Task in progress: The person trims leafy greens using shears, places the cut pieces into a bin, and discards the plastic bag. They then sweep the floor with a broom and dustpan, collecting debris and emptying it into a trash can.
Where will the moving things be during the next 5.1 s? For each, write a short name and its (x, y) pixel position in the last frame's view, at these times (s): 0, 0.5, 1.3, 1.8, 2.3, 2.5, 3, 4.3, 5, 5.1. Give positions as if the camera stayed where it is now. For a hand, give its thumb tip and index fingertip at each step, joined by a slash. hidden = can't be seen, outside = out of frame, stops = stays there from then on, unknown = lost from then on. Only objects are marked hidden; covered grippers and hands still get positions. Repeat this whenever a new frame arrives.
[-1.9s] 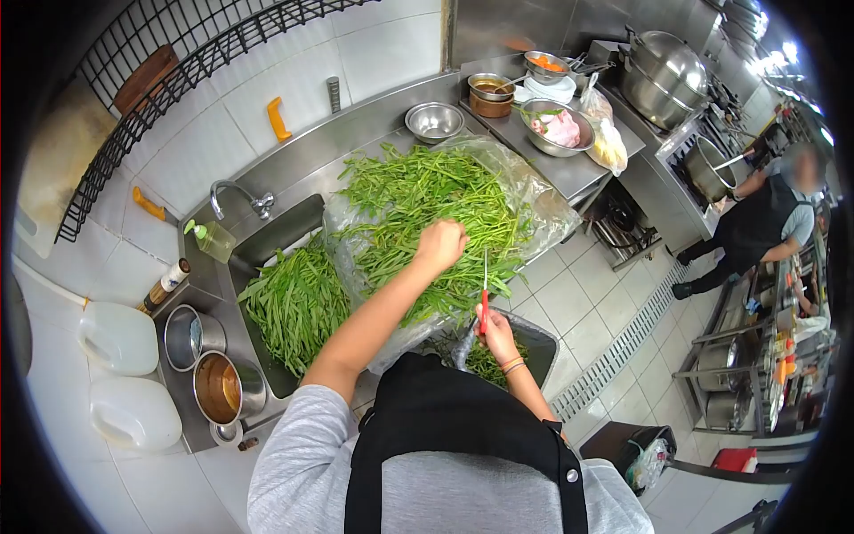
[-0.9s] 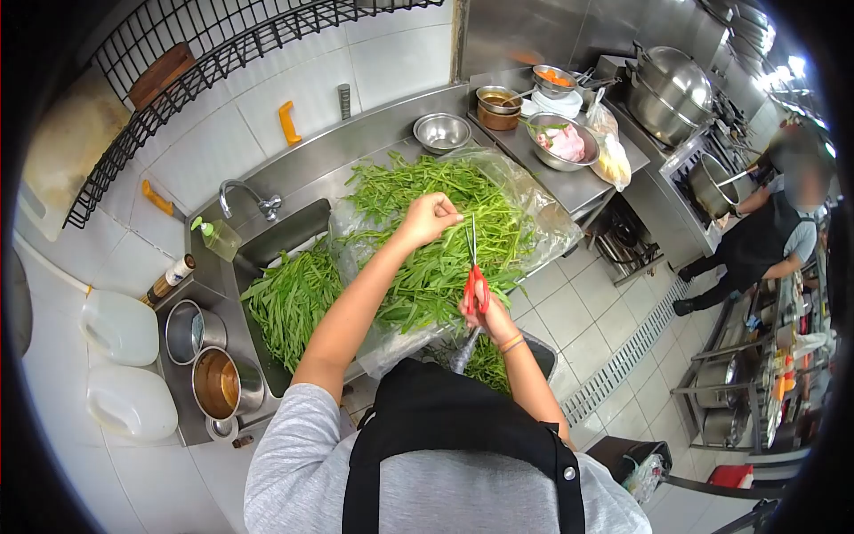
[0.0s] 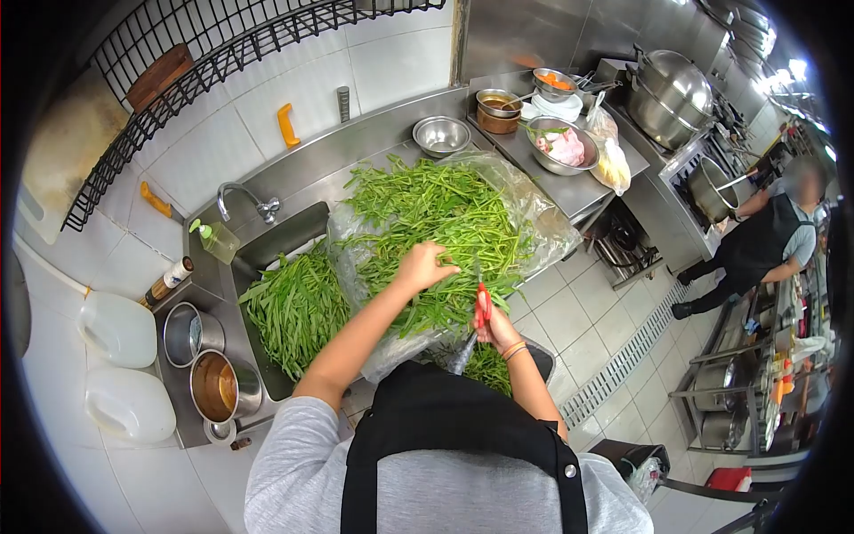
red-handled scissors: (482, 290) (484, 304) (473, 291) (457, 280) (485, 274) (484, 273) (466, 287) (459, 289) (458, 293) (467, 293)
handful of leafy greens: hidden hidden (418, 265) (416, 241) (366, 230) (323, 234) hidden hidden hidden hidden
left hand: (457, 274)/(447, 259) (443, 256)/(435, 247) (431, 272)/(416, 262) (432, 254)/(425, 244) (376, 218)/(374, 233) (316, 198)/(318, 220) (380, 259)/(374, 255) (420, 254)/(408, 252) stops
right hand: (483, 294)/(476, 320) (495, 309)/(481, 332) (480, 294)/(472, 315) (463, 286)/(460, 308) (484, 278)/(486, 301) (484, 276)/(484, 301) (464, 292)/(468, 313) (468, 292)/(463, 316) (463, 301)/(468, 319) (469, 299)/(471, 322)

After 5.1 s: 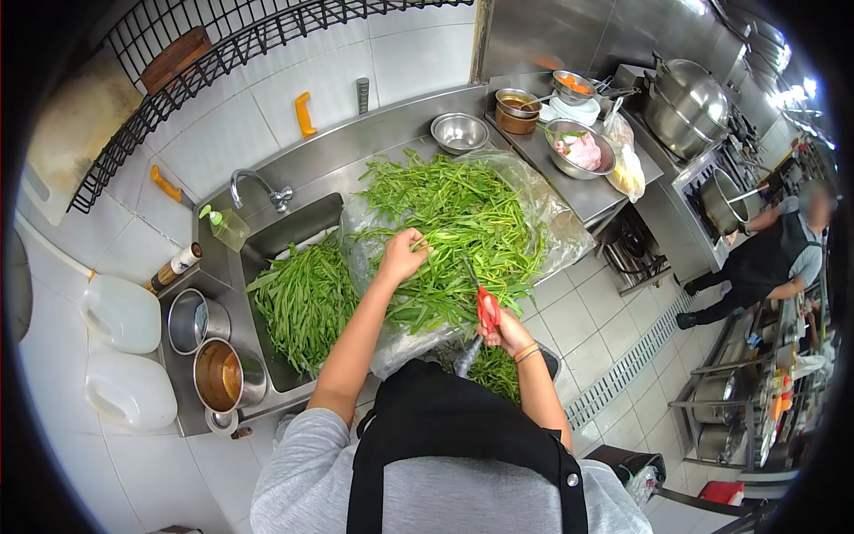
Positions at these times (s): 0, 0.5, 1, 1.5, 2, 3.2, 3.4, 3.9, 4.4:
red-handled scissors: (482, 292) (472, 281) (486, 282) (472, 287) (472, 285) (567, 350) (567, 378) (547, 354) (582, 305)
pile of leafy green stems: (454, 235) (454, 235) (454, 235) (454, 235) (454, 235) (455, 219) (451, 215) (447, 221) (455, 231)
small bunch of green leaves: (427, 244) (430, 255) (397, 243) hidden hidden hidden hidden hidden hidden
left hand: (431, 249)/(420, 244) (438, 261)/(428, 253) (400, 248)/(393, 237) (372, 262)/(366, 254) (438, 250)/(429, 244) (482, 260)/(490, 240) (480, 240)/(488, 223) (484, 274)/(495, 245) (407, 316)/(380, 299)
right hand: (484, 299)/(485, 322) (473, 286)/(480, 305) (491, 285)/(488, 310) (473, 290)/(476, 317) (476, 289)/(478, 316) (569, 359)/(548, 371) (570, 385)/(549, 392) (551, 361)/(535, 378) (578, 314)/(564, 313)

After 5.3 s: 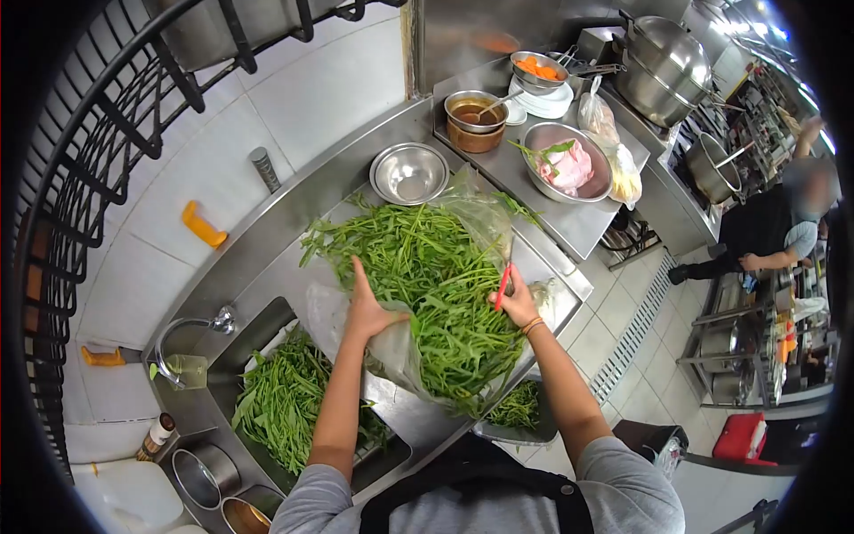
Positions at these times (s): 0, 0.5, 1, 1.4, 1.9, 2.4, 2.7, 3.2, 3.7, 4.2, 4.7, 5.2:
red-handled scissors: (507, 272) (501, 279) (508, 303) (530, 301) (574, 363) (505, 348) (529, 357) (604, 432) (527, 426) (570, 369) (574, 385) (587, 401)
clear plastic bag: (440, 300) (458, 343) (477, 381) (430, 355) (437, 332) (463, 329) (487, 353) (585, 353) (518, 381) (537, 377) (555, 390) (563, 405)
pile of leafy green stems: (434, 287) (462, 316) (482, 346) (458, 323) (448, 311) (468, 334) (496, 343) (567, 391) (517, 400) (530, 431) stops
left hand: (408, 312)/(349, 256) (469, 331)/(438, 274) (473, 351)/(438, 305) (397, 316)/(378, 270) (357, 246)/(347, 197) (446, 367)/(449, 301) (494, 398)/(496, 327) (566, 438)/(573, 410) (504, 424)/(500, 404) (515, 393)/(510, 385) (535, 382)/(536, 386) (550, 394)/(551, 397)
right hand: (486, 295)/(509, 262) (469, 307)/(482, 270) (487, 327)/(509, 286) (518, 312)/(530, 308) (561, 357)/(564, 354) (491, 340)/(522, 322) (517, 354)/(540, 319) (581, 441)/(607, 408) (532, 428)/(531, 420) (569, 375)/(572, 365) (568, 384)/(575, 370) (578, 401)/(581, 402)

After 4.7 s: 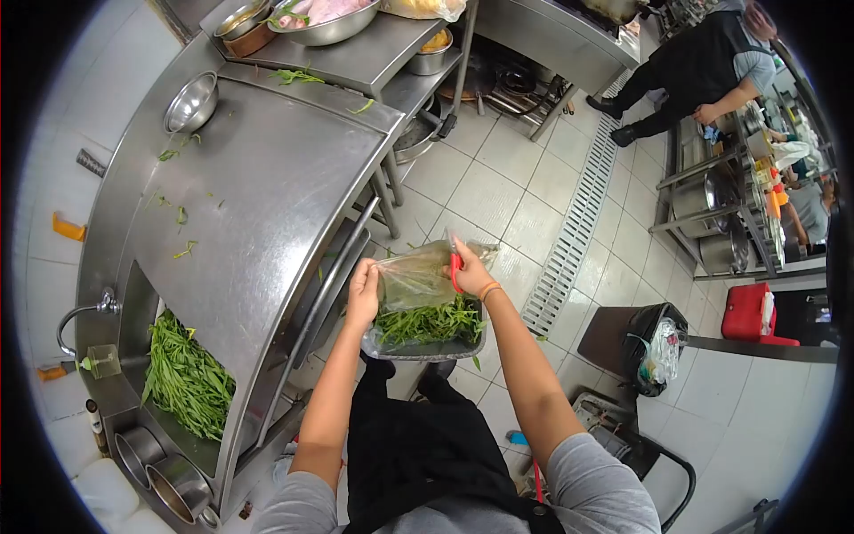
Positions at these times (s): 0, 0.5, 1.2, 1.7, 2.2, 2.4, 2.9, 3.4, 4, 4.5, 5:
red-handled scissors: (455, 262) (459, 276) (442, 285) (433, 290) (421, 284) (416, 289) (429, 327) (435, 339) (474, 272) (511, 283) (431, 322)
clear plastic bag: (420, 274) (409, 287) (375, 313) (374, 293) (369, 304) (367, 303) (382, 307) (388, 313) (406, 315) (428, 313) (450, 297)
small green leaf scraps: (181, 224) (181, 224) (181, 224) (181, 224) (181, 224) (181, 224) (194, 221) (209, 217) (234, 278) (379, 302) hidden
left hand: (373, 266)/(380, 271) (365, 272)/(373, 277) (207, 184)/(192, 162) (293, 81)/(283, 80) (158, 317)/(143, 299) (148, 204)/(139, 191) (193, 190)/(206, 183) (204, 225)/(194, 195) (231, 291)/(234, 277) (391, 321)/(389, 307) (399, 328)/(391, 310)
right hand: (446, 263)/(450, 241) (442, 279)/(450, 280) (424, 287)/(431, 288) (416, 285)/(422, 289) (405, 283)/(409, 286) (403, 284)/(407, 286) (417, 314)/(424, 319) (422, 326)/(428, 332) (458, 269)/(463, 275) (491, 277)/(497, 282) (424, 320)/(434, 299)

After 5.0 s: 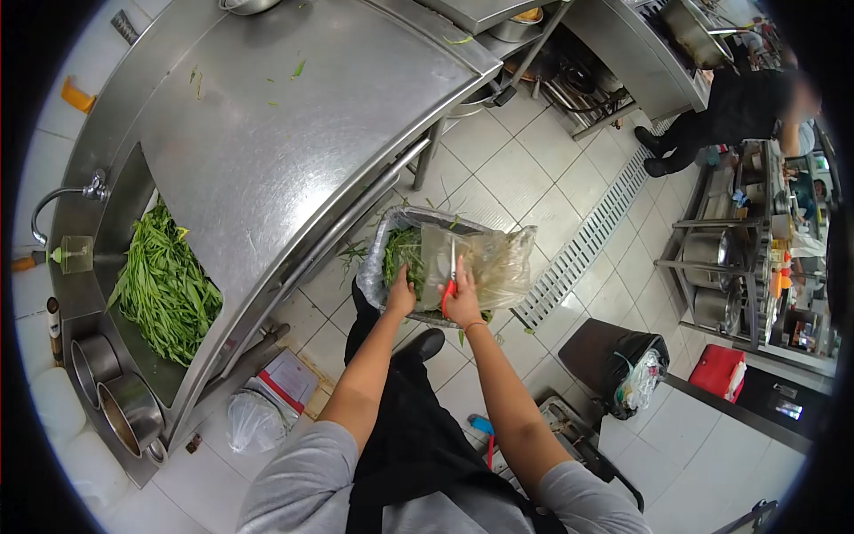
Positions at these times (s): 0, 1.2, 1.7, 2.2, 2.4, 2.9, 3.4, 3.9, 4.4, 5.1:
red-handled scissors: (451, 284) (546, 299) (505, 309) (475, 264) (482, 256) (459, 295) (465, 299) (482, 306) (462, 272) (475, 278)
clear plastic bag: (478, 264) (488, 260) (488, 265) (462, 247) (462, 238) (459, 269) (452, 272) (452, 271) (445, 263) (452, 259)
left hand: (410, 282)/(406, 261) (411, 278)/(397, 240) (427, 281)/(434, 272) (438, 301)/(414, 261) (431, 294)/(391, 257) (416, 294)/(405, 274) (406, 298)/(399, 289) (432, 260)/(425, 257) (417, 248)/(419, 241) (434, 297)/(418, 246)
right hand: (445, 281)/(462, 261) (531, 294)/(529, 277) (491, 306)/(497, 304) (465, 253)/(462, 249) (470, 244)/(467, 237) (452, 294)/(456, 289) (456, 299)/(461, 293) (468, 306)/(474, 312) (453, 262)/(458, 264) (463, 272)/(463, 272)

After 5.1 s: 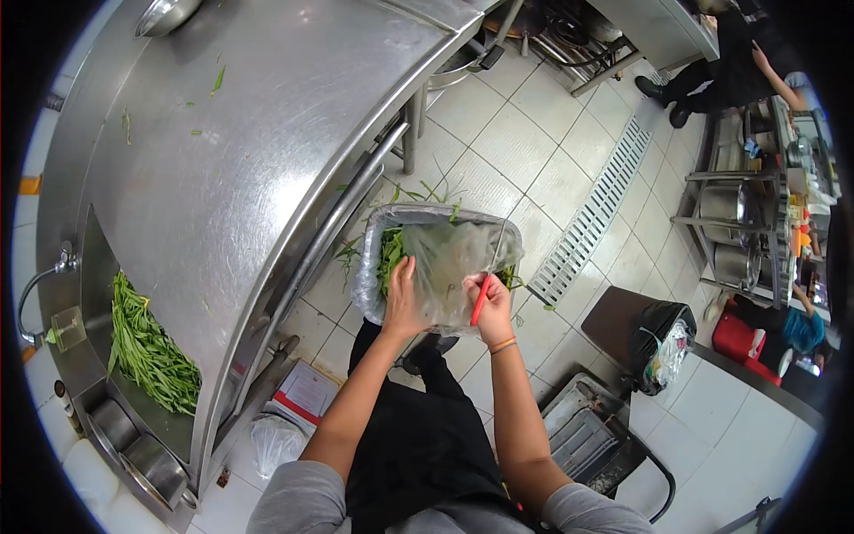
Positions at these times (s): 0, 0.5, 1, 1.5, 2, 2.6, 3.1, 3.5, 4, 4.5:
red-handled scissors: (484, 287) (493, 306) (550, 317) (464, 290) (509, 325) (529, 344) (542, 356) (634, 361) (677, 361) (678, 368)
clear plastic bag: (454, 267) (466, 281) (488, 297) (425, 304) (476, 300) (518, 305) (520, 307) (686, 400) (674, 348) (674, 349)
left hand: (439, 311)/(412, 257) (464, 322)/(462, 297) (434, 282)/(435, 256) (416, 297)/(412, 280) (468, 298)/(458, 262) (402, 273)/(395, 266) (424, 286)/(426, 268) (400, 314)/(390, 311) (502, 332)/(506, 317) (458, 360)/(456, 345)
right hand: (469, 283)/(469, 282) (475, 318)/(477, 286) (525, 329)/(540, 321) (447, 306)/(450, 282) (496, 319)/(506, 275) (563, 339)/(550, 316) (554, 335)/(546, 311) (677, 435)/(681, 419) (676, 361)/(678, 362) (674, 365)/(680, 357)

